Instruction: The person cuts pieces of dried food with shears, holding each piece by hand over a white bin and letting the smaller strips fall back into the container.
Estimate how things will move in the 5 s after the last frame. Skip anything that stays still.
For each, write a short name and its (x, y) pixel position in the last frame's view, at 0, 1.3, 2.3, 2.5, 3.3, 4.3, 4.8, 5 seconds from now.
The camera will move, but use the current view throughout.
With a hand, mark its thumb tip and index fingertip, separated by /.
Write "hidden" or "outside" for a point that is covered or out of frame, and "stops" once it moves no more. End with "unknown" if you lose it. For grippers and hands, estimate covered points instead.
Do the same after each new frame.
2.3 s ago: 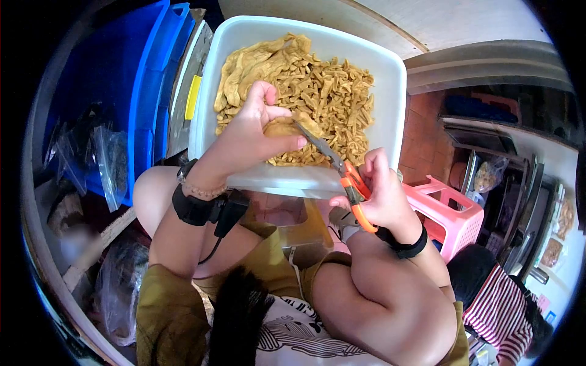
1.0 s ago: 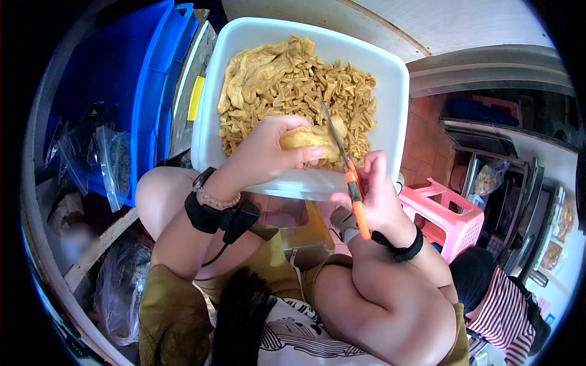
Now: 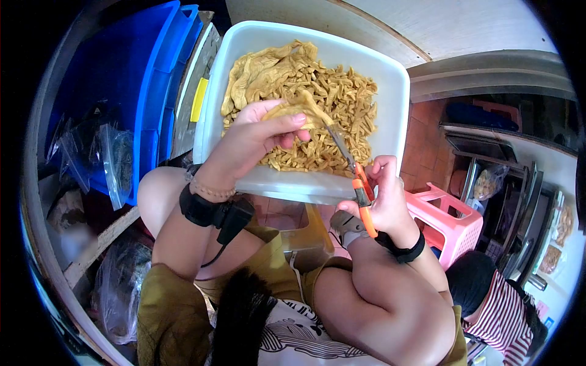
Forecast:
orange-handled shears: (354, 168) (349, 173) (347, 171) (350, 168) (350, 173) (348, 179) (350, 167) (358, 169)
broad yellow dried food piece: hidden (310, 129) (316, 134) (296, 126) (311, 132) (319, 150) (300, 122) (304, 109)
right hand: (336, 205)/(375, 168) (329, 204)/(362, 166) (327, 201)/(365, 172) (334, 197)/(371, 172) (332, 207)/(365, 169) (327, 211)/(360, 168) (335, 190)/(372, 169) (341, 194)/(379, 167)

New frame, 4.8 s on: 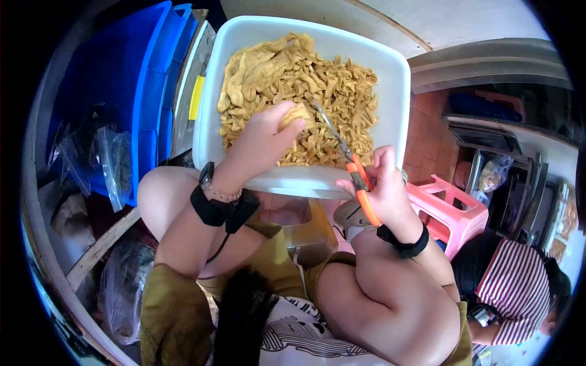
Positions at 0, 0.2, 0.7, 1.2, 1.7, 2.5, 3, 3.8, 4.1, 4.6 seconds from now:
orange-handled shears: (351, 160) (359, 162) (353, 164) (350, 169) (351, 166) (355, 160) (349, 166) (348, 168) (352, 177) (359, 162)
broad yellow dried food piece: (298, 115) (301, 101) (306, 103) (321, 129) (316, 118) (305, 115) (316, 121) (319, 121) (317, 121) (313, 121)
left hand: (303, 123)/(296, 116) (302, 107)/(302, 97) (303, 107)/(310, 106) (320, 137)/(326, 137) (315, 123)/(318, 127) (308, 117)/(313, 111) (308, 115)/(306, 111) (311, 120)/(305, 116) (324, 145)/(322, 138) (312, 118)/(308, 111)
right hand: (335, 184)/(373, 161) (342, 188)/(380, 160) (338, 197)/(375, 161) (334, 206)/(365, 160) (333, 195)/(367, 168) (338, 187)/(377, 164) (332, 200)/(370, 163) (330, 200)/(366, 167) (326, 205)/(359, 164) (339, 192)/(378, 166)

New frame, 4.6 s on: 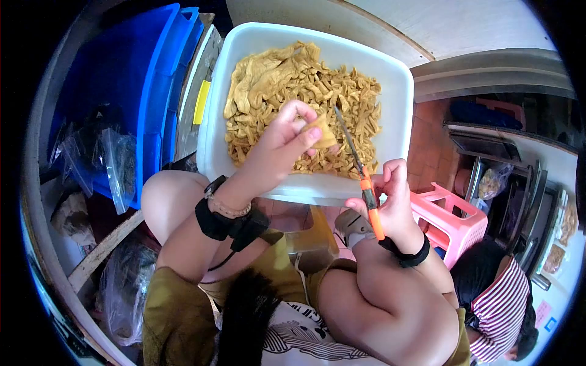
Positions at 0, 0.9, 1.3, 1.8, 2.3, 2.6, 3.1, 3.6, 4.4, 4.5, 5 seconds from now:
orange-handled shears: (363, 172) (355, 173) (358, 169) (357, 172) (356, 173) (356, 175) (357, 171) (356, 170) (354, 172) stops
broad yellow dried food piece: (320, 132) (332, 139) (324, 125) (334, 137) (317, 118) (334, 136) (324, 125) (334, 134) (320, 121) (324, 123) (332, 137)
left hand: (319, 128)/(316, 121) (325, 145)/(319, 138) (318, 133)/(311, 124) (323, 144)/(318, 137) (308, 122)/(304, 113) (322, 142)/(319, 134) (316, 130)/(314, 123) (327, 146)/(324, 140) (311, 127)/(309, 112) (314, 135)/(314, 118) (322, 145)/(310, 123)
right hand: (343, 201)/(381, 176) (337, 207)/(373, 171) (342, 198)/(379, 174) (341, 198)/(378, 173) (338, 211)/(378, 175) (337, 209)/(375, 174) (340, 205)/(374, 174) (341, 196)/(373, 167) (338, 206)/(376, 171) (337, 207)/(375, 170) (334, 208)/(369, 171)

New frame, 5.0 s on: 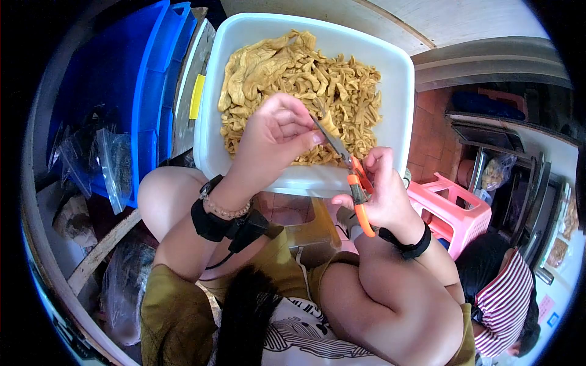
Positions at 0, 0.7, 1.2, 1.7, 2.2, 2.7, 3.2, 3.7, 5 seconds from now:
broad yellow dried food piece: (328, 126) (324, 136) (316, 118) (304, 108) (313, 112) (326, 132) stops
left hand: (318, 135)/(305, 112) (322, 142)/(294, 107) (312, 126)/(294, 103) (300, 114)/(295, 100) (302, 117)/(299, 108) (315, 136)/(312, 130) (317, 137)/(317, 131) (312, 133)/(282, 109) (317, 137)/(285, 112)
right hand: (333, 201)/(369, 162) (333, 200)/(369, 160) (339, 188)/(375, 171) (341, 196)/(381, 165) (336, 202)/(373, 165) (332, 203)/(369, 153) (330, 203)/(365, 154) (332, 201)/(369, 168) (337, 196)/(372, 165)

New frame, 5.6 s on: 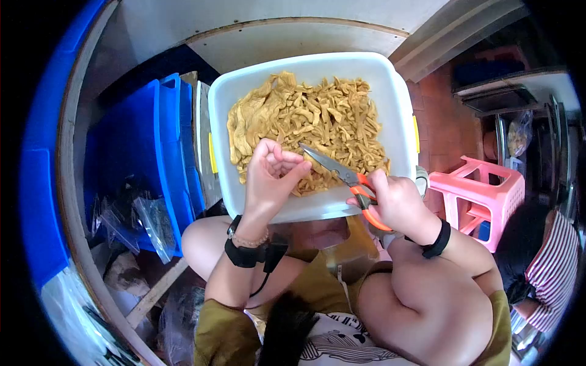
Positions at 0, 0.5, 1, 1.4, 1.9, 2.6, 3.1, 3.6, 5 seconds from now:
orange-handled shears: (353, 179) (369, 155) (363, 161) (376, 154) (376, 155) (368, 159) (360, 171) (358, 179) (354, 185)
long tan dried food piece: hidden (247, 117) (247, 117) (247, 117) (245, 115) (213, 141) (250, 165) (301, 175) (312, 187)
left hand: (307, 162)/(284, 154) (283, 156)/(278, 144) (242, 156)/(247, 141) (256, 157)/(260, 121) (256, 135)/(245, 120) (173, 128)/(182, 122) (241, 134)/(249, 134) (319, 167)/(324, 160) (332, 186)/(334, 179)
right hand: (357, 199)/(373, 178) (361, 182)/(390, 156) (357, 188)/(385, 158) (364, 177)/(392, 149) (363, 181)/(390, 150) (359, 186)/(385, 151) (357, 200)/(380, 157) (352, 211)/(373, 160) (347, 222)/(369, 176)

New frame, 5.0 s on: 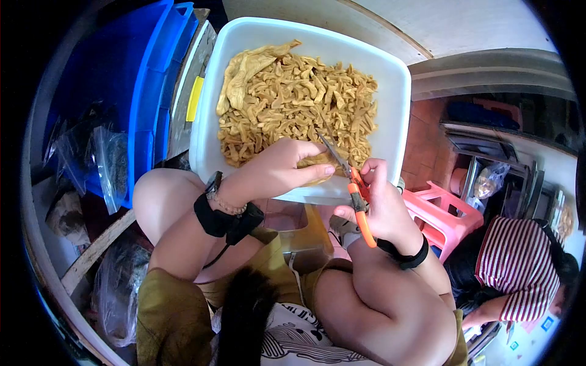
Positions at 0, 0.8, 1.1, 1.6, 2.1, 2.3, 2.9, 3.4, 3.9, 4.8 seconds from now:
orange-handled shears: (350, 175) (316, 175) (338, 154) (320, 174) (366, 155) (352, 161) (337, 163) stops
long tan dried food piece: (318, 164) hidden hidden hidden (298, 130) (280, 117) (302, 149) (296, 140) (306, 154) (307, 135)
left hand: (329, 169)/(329, 162) (315, 155)/(304, 157) (305, 158)/(299, 154) (304, 164)/(298, 157) (304, 135)/(298, 129) (288, 104)/(297, 94) (314, 141)/(320, 140) (307, 131)/(303, 139) (315, 149)/(312, 143) (306, 128)/(313, 120)
right hand: (333, 211)/(366, 171) (311, 199)/(329, 179) (312, 191)/(339, 168) (312, 199)/(332, 183) (337, 182)/(371, 161) (333, 192)/(372, 160) (322, 201)/(357, 161) (325, 194)/(360, 166) stops

